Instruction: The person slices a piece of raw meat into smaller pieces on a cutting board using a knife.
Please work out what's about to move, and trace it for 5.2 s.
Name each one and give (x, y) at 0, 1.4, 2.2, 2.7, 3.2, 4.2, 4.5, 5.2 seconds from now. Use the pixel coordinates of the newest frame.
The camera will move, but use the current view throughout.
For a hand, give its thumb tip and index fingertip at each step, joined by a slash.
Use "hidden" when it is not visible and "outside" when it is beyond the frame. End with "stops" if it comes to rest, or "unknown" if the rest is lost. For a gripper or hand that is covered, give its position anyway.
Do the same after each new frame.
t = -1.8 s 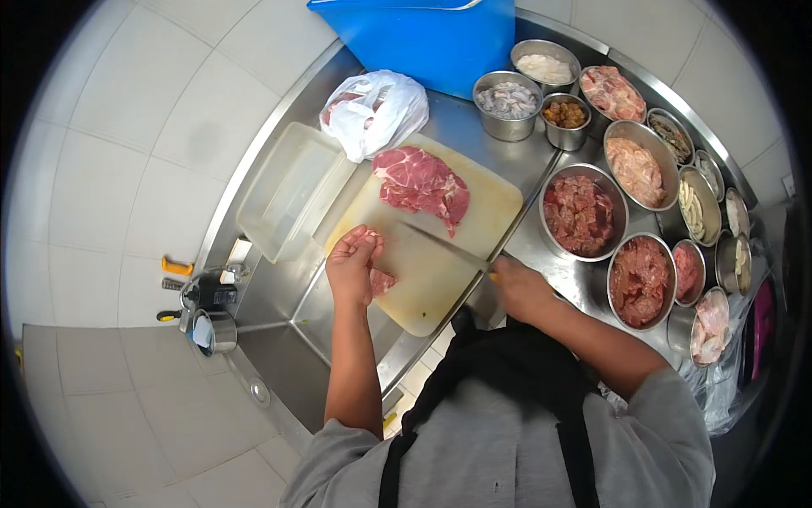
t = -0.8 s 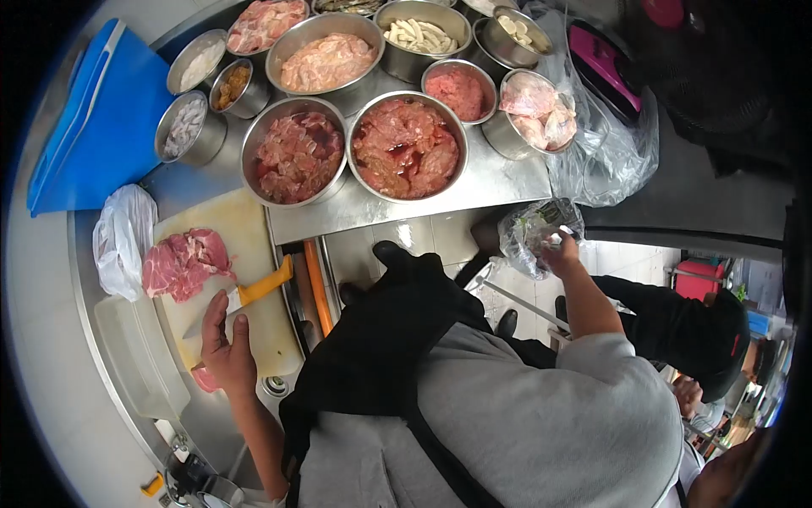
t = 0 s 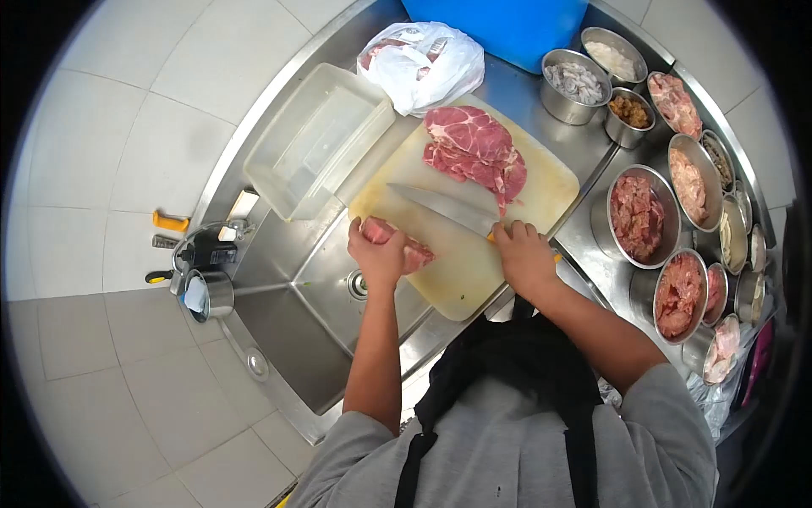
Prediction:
large knife with yellow handle: (467, 217) (468, 259) (458, 249) (460, 253) (469, 258) (466, 254) (536, 294) (614, 284)
chunk of raw meat: (397, 245) (437, 242) (438, 240) (434, 240) (436, 245) (437, 250) (428, 246) (428, 246)
marbled raw meat slice: hidden hidden hidden hidden (438, 227) (457, 215) (457, 220) (417, 168)
left hand: (395, 231)/(353, 222) (422, 230)/(424, 222) (428, 235)/(428, 229) (436, 234)/(431, 230) (429, 237)/(428, 235) (427, 237)/(426, 231) (433, 191)/(417, 186) (405, 168)/(401, 160)
right hand: (509, 252)/(502, 231) (509, 308)/(515, 299) (493, 294)/(499, 279) (499, 296)/(502, 285) (501, 300)/(504, 289) (487, 286)/(488, 278) (578, 330)/(577, 322) (622, 327)/(627, 323)

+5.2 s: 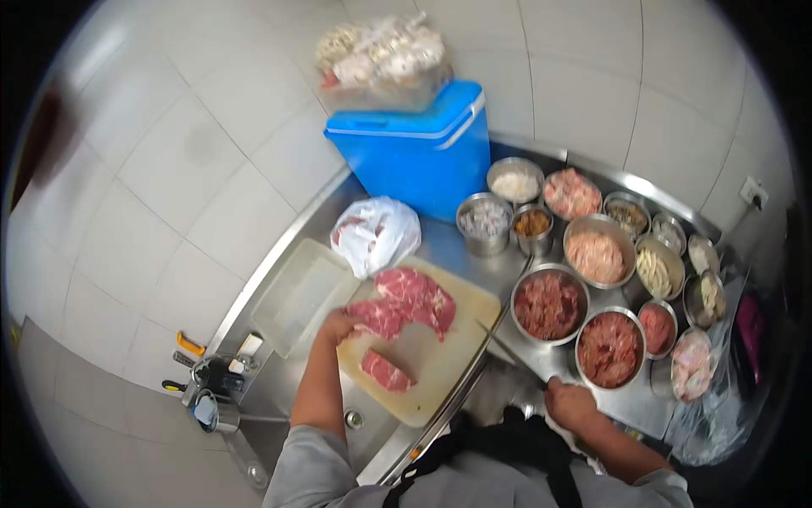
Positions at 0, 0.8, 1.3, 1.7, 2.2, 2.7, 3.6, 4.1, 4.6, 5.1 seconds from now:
large knife with yellow handle: (523, 363) (485, 355) (455, 350) (436, 350) (443, 345) (448, 349) (471, 342) (446, 354) (401, 371) (383, 363)
left hand: (365, 318)/(365, 313) (387, 353)/(381, 355) (371, 360)/(354, 355) (359, 379)/(354, 374) (368, 379)/(354, 373) (386, 382)/(364, 367) (386, 378)/(369, 367) (367, 373)/(362, 372) (374, 363)/(373, 359) (378, 367)/(378, 363)
right hand: (550, 395)/(556, 391) (511, 380)/(518, 369) (474, 377)/(486, 365) (455, 379)/(469, 369) (462, 371)/(480, 365) (465, 374)/(479, 366) (485, 366)/(496, 361) (468, 371)/(479, 367) (424, 387)/(433, 384) (406, 378)/(409, 374)

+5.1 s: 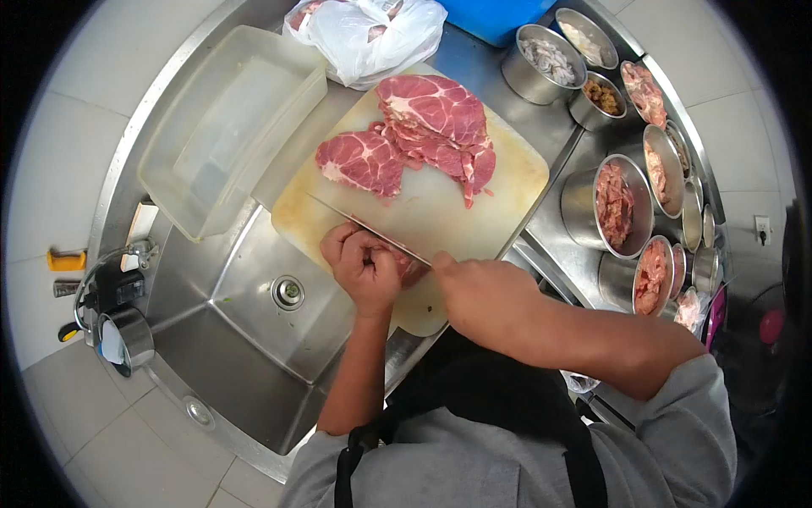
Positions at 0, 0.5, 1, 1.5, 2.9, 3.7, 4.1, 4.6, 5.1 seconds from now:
large knife with yellow handle: (406, 251) (436, 261) (417, 253) (410, 250) (559, 291) (454, 276) (432, 275) (411, 254) (418, 261)
marbled raw meat slice: hidden hidden hidden (385, 229) (399, 214) (365, 151) stops
left hand: (375, 248)/(378, 242) (393, 247)/(385, 242) (391, 244)/(383, 241) (380, 254)/(379, 251) (407, 227)/(393, 215) (377, 251)/(376, 248) (380, 254)/(381, 247) (386, 251)/(382, 247) (388, 252)/(385, 251)
right hand: (460, 289)/(458, 277) (492, 296)/(488, 281) (470, 284)/(468, 274) (452, 281)/(444, 266) (585, 325)/(586, 320) (500, 310)/(496, 296) (485, 315)/(482, 296) (457, 293)/(457, 278) (467, 295)/(461, 280)

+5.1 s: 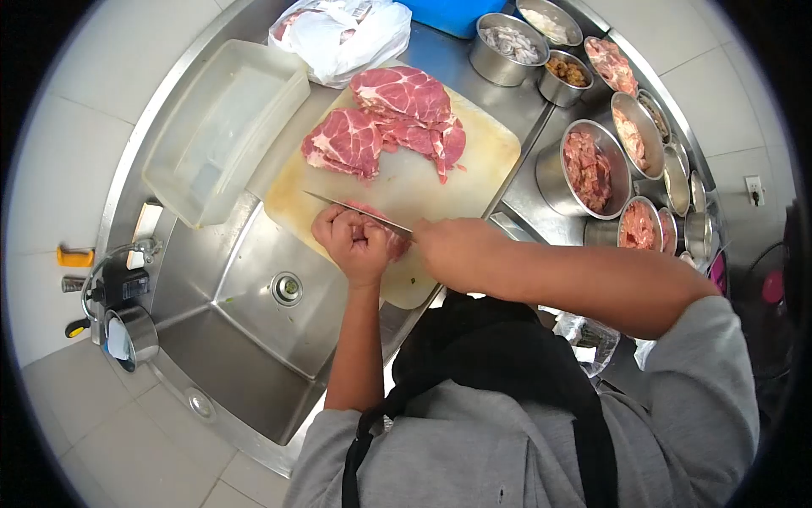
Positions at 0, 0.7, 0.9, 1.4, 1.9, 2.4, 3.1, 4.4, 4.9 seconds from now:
large knife with yellow handle: (391, 225) (371, 221) (422, 249) (424, 255) (485, 274) (553, 258) (430, 237) (415, 241) (367, 223)
chunk of raw meat: (381, 235) (367, 233) (380, 239) (383, 238) (397, 240) (397, 240) (380, 237) (371, 237) (365, 238)
marbled raw meat slice: hidden hidden (369, 213) (373, 217) (392, 204) (389, 178) (342, 140) stops
left hand: (367, 224)/(363, 222) (362, 227)/(357, 227) (365, 229)/(361, 230) (363, 226)/(360, 231) (345, 189)/(333, 183) (388, 170)/(384, 159) (357, 225)/(355, 220) (359, 232)/(357, 221) (365, 232)/(355, 224)
right hand: (439, 253)/(433, 241) (406, 249)/(406, 241) (466, 276)/(459, 264) (463, 285)/(456, 272) (530, 299)/(526, 287) (575, 289)/(579, 285) (484, 264)/(477, 253) (469, 273)/(467, 261) (408, 250)/(405, 239)

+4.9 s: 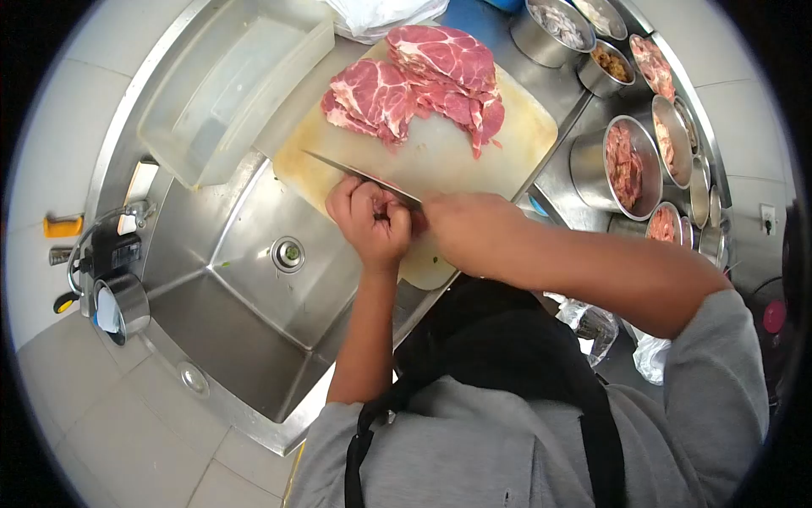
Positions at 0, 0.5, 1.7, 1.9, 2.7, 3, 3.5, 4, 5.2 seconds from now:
large knife with yellow handle: (398, 193) (413, 200) (430, 225) (436, 240) (564, 271) (587, 264) (572, 249) (575, 246) (503, 247)
chunk of raw meat: (393, 210) (402, 211) (401, 216) (398, 219) (414, 222) (414, 222) (414, 222) (414, 222) (433, 218)
marbled raw meat slice: hidden hidden (390, 183) (386, 185) (402, 185) (402, 185) (396, 186) (399, 116) (374, 103)
left hand: (391, 203)/(382, 193) (396, 199)/(385, 189) (386, 203)/(381, 199) (386, 203)/(380, 199) (412, 175)/(384, 160) (408, 188)/(388, 154) (408, 197)/(364, 155) (415, 112)/(398, 101) (423, 203)/(401, 173)
right hand: (444, 228)/(440, 216) (457, 235)/(451, 225) (463, 252)/(458, 239) (473, 274)/(469, 260) (591, 300)/(597, 292) (601, 297)/(605, 293) (587, 284)/(593, 278) (589, 282)/(595, 277) (530, 267)/(528, 275)

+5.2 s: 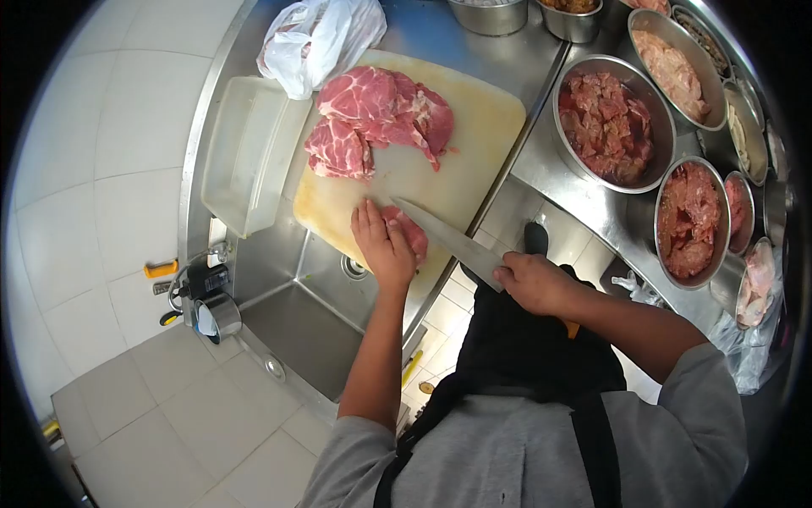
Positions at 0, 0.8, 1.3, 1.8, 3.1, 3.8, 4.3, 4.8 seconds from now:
large knife with yellow handle: (469, 251) (468, 258) (458, 265) (455, 276) (480, 308) (540, 280) (537, 278) (540, 285)
chunk of raw meat: (402, 234) (406, 241) (407, 244) (406, 242) (402, 248) (355, 258) stops
small raw meat slice: hidden hidden hidden hidden (410, 242) (410, 242) (397, 223) (335, 156)
left hand: (392, 222)/(370, 201) (391, 223)/(370, 201) (395, 223)/(369, 200) (396, 223)/(372, 200) (392, 214)/(350, 190) (398, 232)/(386, 243) (402, 217)/(395, 218) (329, 173)/(332, 179)
right hand: (498, 271)/(510, 276) (489, 274)/(503, 275) (472, 275)/(479, 280) (470, 292)/(482, 297) (506, 325)/(514, 320) (562, 313)/(573, 308) (563, 312)/(577, 305) (564, 319)/(576, 311)

